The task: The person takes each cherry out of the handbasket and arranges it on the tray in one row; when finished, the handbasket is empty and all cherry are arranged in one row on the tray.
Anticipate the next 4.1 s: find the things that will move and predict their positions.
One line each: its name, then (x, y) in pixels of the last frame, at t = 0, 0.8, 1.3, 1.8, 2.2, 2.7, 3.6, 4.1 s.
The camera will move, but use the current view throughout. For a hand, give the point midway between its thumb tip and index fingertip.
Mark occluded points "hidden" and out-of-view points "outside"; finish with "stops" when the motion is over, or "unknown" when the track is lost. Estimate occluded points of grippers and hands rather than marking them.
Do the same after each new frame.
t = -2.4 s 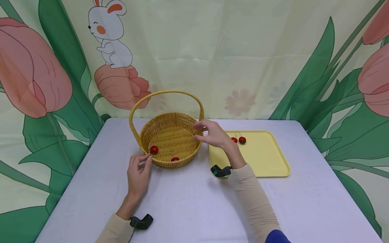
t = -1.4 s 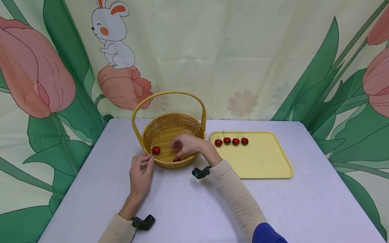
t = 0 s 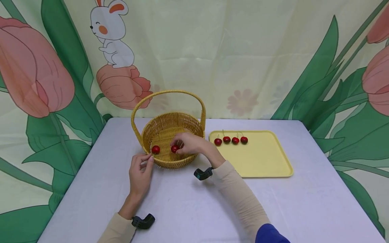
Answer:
red cherry: (174, 148) (199, 143) (214, 139) (231, 135) (246, 135) (253, 138) stops
right hand: (176, 151) (199, 145) (215, 141) (232, 136) (248, 135) (255, 138) stops

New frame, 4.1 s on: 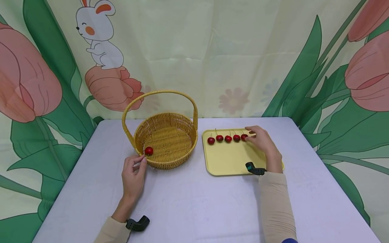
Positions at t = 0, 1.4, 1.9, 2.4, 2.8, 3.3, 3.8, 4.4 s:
right hand: (248, 133) (199, 129) (175, 133) (161, 140) (152, 146) (150, 154) (152, 154) (155, 150)

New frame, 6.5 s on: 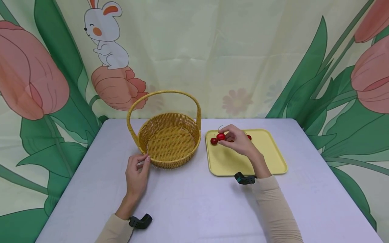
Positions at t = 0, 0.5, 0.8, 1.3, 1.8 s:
red cherry: (221, 137) (240, 133) (247, 133) (256, 136) (256, 138)
right hand: (222, 138) (241, 134) (249, 133) (259, 134) (259, 137)

